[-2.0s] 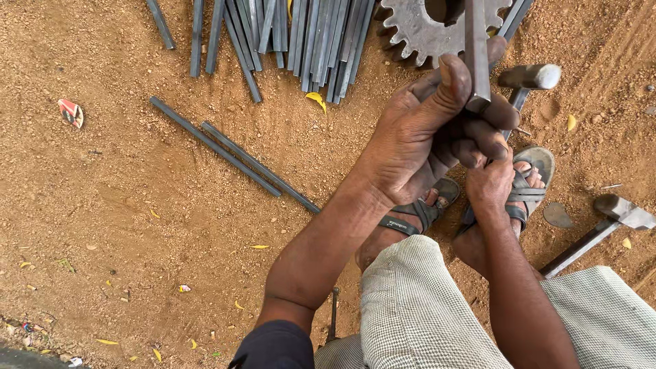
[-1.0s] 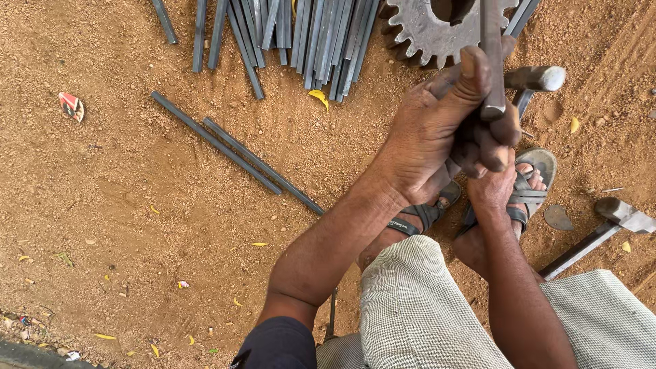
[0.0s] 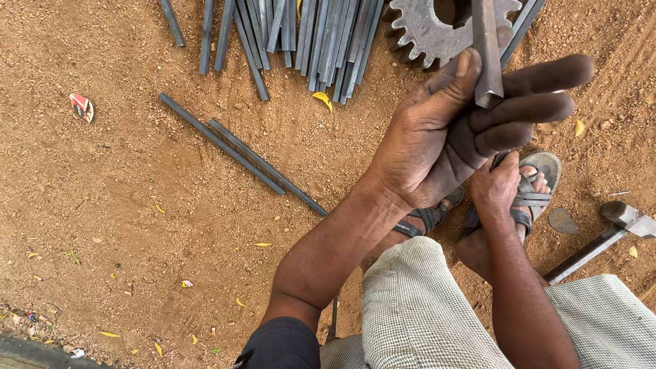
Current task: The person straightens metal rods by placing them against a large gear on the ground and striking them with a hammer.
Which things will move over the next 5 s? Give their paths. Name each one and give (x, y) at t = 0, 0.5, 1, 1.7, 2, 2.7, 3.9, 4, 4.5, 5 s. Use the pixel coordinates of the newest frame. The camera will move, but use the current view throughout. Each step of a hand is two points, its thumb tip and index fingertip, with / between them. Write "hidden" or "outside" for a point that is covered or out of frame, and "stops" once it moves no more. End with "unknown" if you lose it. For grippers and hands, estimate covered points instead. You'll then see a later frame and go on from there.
hammer with steel handle: (501, 156) (528, 88) (525, 105) (509, 117) (504, 119) (503, 117) (523, 91) (558, 85) (520, 46) (490, 66)
square metal rod: (485, 36) (494, 40) (496, 45) outside (467, 21) (502, 39) (451, 8) (449, 5) (454, 4) (469, 38)
left hand: (461, 59)/(520, 42) (461, 72)/(519, 89) (471, 83)/(501, 94) outside (472, 36)/outside (489, 76)/(536, 44) (422, 90)/(428, 103) (420, 88)/(429, 105) (420, 86)/(432, 101) (450, 59)/(479, 64)
right hand: (487, 149)/(499, 157) (487, 153)/(498, 154) (481, 150)/(495, 146) (481, 144)/(491, 155) (478, 145)/(489, 153) (476, 147)/(487, 157) (488, 135)/(491, 154) (509, 138)/(504, 145) (491, 96)/(493, 109) (470, 108)/(477, 117)

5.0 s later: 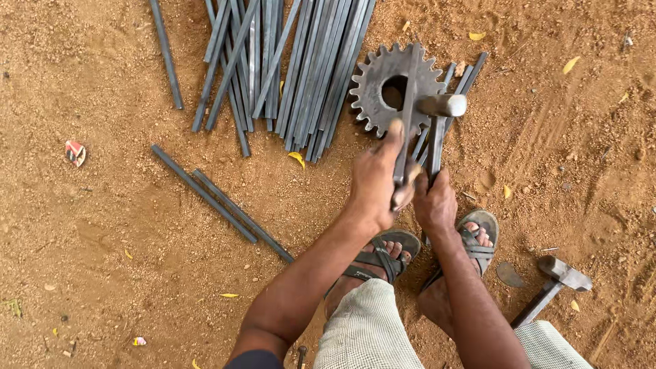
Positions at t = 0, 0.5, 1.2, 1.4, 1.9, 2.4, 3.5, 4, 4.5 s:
hammer with steel handle: (436, 141) (447, 126) (440, 141) (442, 139) (465, 148) (469, 171) (474, 170) (474, 172) (477, 168)
square metal rod: (407, 118) (417, 97) (315, 156) (232, 188) (228, 194) stops
square metal rod: (423, 135) (423, 135) (423, 135) (423, 135) (423, 135) (429, 123) (416, 121) (416, 110) (400, 125)
left hand: (392, 131)/(417, 137) (391, 94)/(438, 109) (317, 215)/(311, 202) (281, 223)/(245, 215) (410, 185)/(399, 177) (394, 178)/(394, 171) (401, 160)/(425, 148) (396, 135)/(425, 137) (398, 183)/(410, 176)
right hand: (423, 173)/(430, 181) (416, 179)/(439, 161) (429, 174)/(435, 182) (424, 171)/(433, 176) (448, 181)/(461, 192) (452, 195)/(456, 204) (456, 193)/(458, 204) stops

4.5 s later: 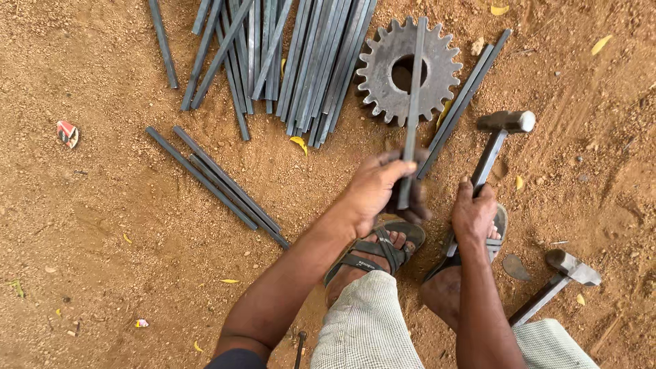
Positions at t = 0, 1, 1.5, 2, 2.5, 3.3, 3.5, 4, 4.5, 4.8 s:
hammer with steel handle: (489, 156) (526, 97) (446, 116) (456, 118) (462, 111) (533, 105) (525, 134) (457, 127) (461, 113) (465, 106)
square metal rod: (413, 111) (409, 86) (404, 93) (416, 105) (414, 97) (416, 67) (414, 69) (403, 98) (410, 103) (408, 98)
left hand: (405, 171)/(418, 164) (390, 151)/(396, 175) (383, 162)/(389, 184) (408, 127)/(436, 137) (409, 103)/(441, 138) (391, 131)/(397, 155) (391, 130)/(398, 149) (383, 162)/(398, 169) (418, 117)/(433, 143) (407, 110)/(434, 136)
right hand: (466, 181)/(466, 196) (468, 144)/(473, 144) (433, 152)/(442, 162) (431, 166)/(444, 149) (434, 170)/(440, 162) (474, 151)/(470, 159) (471, 138)/(455, 159) (438, 160)/(445, 167) (427, 170)/(439, 160) (433, 170)/(440, 167)

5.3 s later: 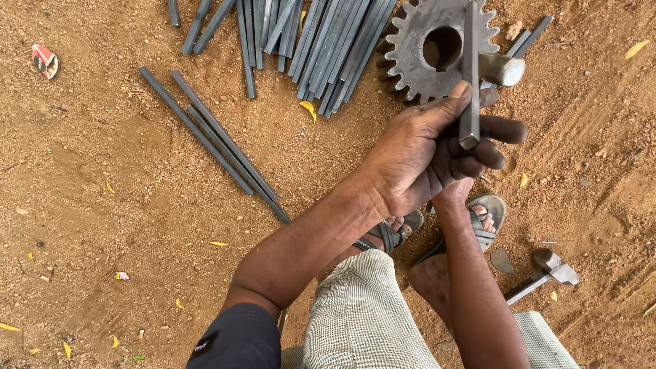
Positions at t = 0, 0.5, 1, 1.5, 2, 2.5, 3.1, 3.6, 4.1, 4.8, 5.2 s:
hammer with steel handle: (486, 94) (478, 97) (583, 138) (491, 83) (474, 94) (458, 125) (457, 133) (461, 132) (458, 120) (468, 113) (452, 127)
square metal rod: (470, 74) (457, 82) (430, 80) (414, 77) (417, 75) (449, 103) (459, 82) (462, 79) (428, 79) (431, 82) (450, 122)
left hand: (451, 89)/(494, 92) (432, 107)/(477, 112) (383, 155)/(388, 163) (372, 153)/(379, 157) (377, 147)/(379, 156) (421, 132)/(453, 129) (424, 96)/(467, 92) (426, 87)/(474, 85) (407, 130)/(418, 134) (405, 129)/(409, 138) (416, 156)/(448, 153)
right hand: (432, 151)/(448, 146) (441, 149)/(447, 150) (509, 162)/(502, 162) (461, 127)/(466, 138) (448, 126)/(454, 137) (440, 162)/(441, 167) (423, 167)/(445, 164) (430, 160)/(443, 156) (433, 156)/(440, 173) (435, 143)/(445, 157) (422, 162)/(439, 169)

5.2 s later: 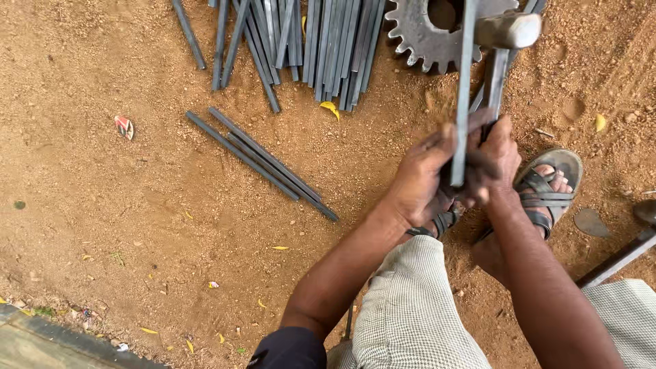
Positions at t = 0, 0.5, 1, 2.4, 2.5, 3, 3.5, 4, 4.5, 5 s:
hammer with steel handle: (495, 82) (504, 72) (505, 66) (549, 119) (553, 119) (545, 117) (549, 116) (550, 114) (639, 83) (584, 2)
square metal rod: (464, 87) (484, 53) (480, 49) (240, 169) stops
square metal rod: (479, 99) (479, 99) (479, 99) (479, 99) (488, 67) hidden (442, 70) (440, 66) (429, 56) (393, 41)
left hand: (444, 129)/(482, 117) (450, 69)/(510, 47) (444, 64)/(508, 41) (467, 134)/(455, 127) (459, 128)/(456, 119) (447, 182)/(448, 156) (437, 139)/(459, 99) (434, 88)/(468, 81) (413, 137)/(413, 149) (421, 128)/(416, 137)
right hand: (467, 129)/(490, 132) (474, 135)/(480, 136) (482, 135)/(478, 137) (522, 148)/(534, 162) (527, 151)/(534, 166) (518, 150)/(525, 163) (522, 149)/(528, 162) (521, 148)/(524, 163) (597, 108)/(574, 113) (551, 30)/(566, 49)

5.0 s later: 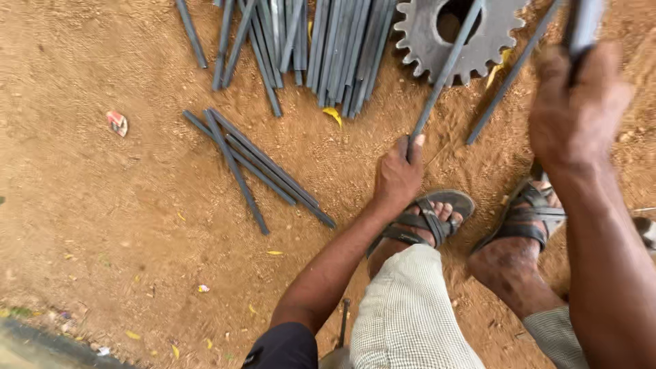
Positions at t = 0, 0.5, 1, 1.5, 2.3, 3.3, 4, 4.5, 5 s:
hammer with steel handle: (584, 26) (583, 36) (538, 42) (524, 59) (521, 62) (553, 42) (515, 83) (508, 85) (522, 60)
square metal rod: (447, 70) (447, 75) (448, 67) (488, 68) (478, 66) (452, 49) (450, 70) (473, 54) (495, 37)
left hand: (420, 138)/(414, 147) (422, 142)/(430, 158) (418, 132)/(429, 151) (466, 93)/(506, 73) (457, 82)/(503, 75) (431, 108)/(441, 127) (430, 138)/(443, 141) (447, 67)/(483, 86) (468, 52)/(511, 45)
right hand: (552, 50)/(564, 70) (558, 61)/(559, 71) (523, 86)/(543, 96) (503, 112)/(518, 120) (492, 112)/(504, 116) (524, 93)/(524, 105) (492, 123)/(507, 128) (481, 127)/(500, 129) (487, 126)/(505, 107)

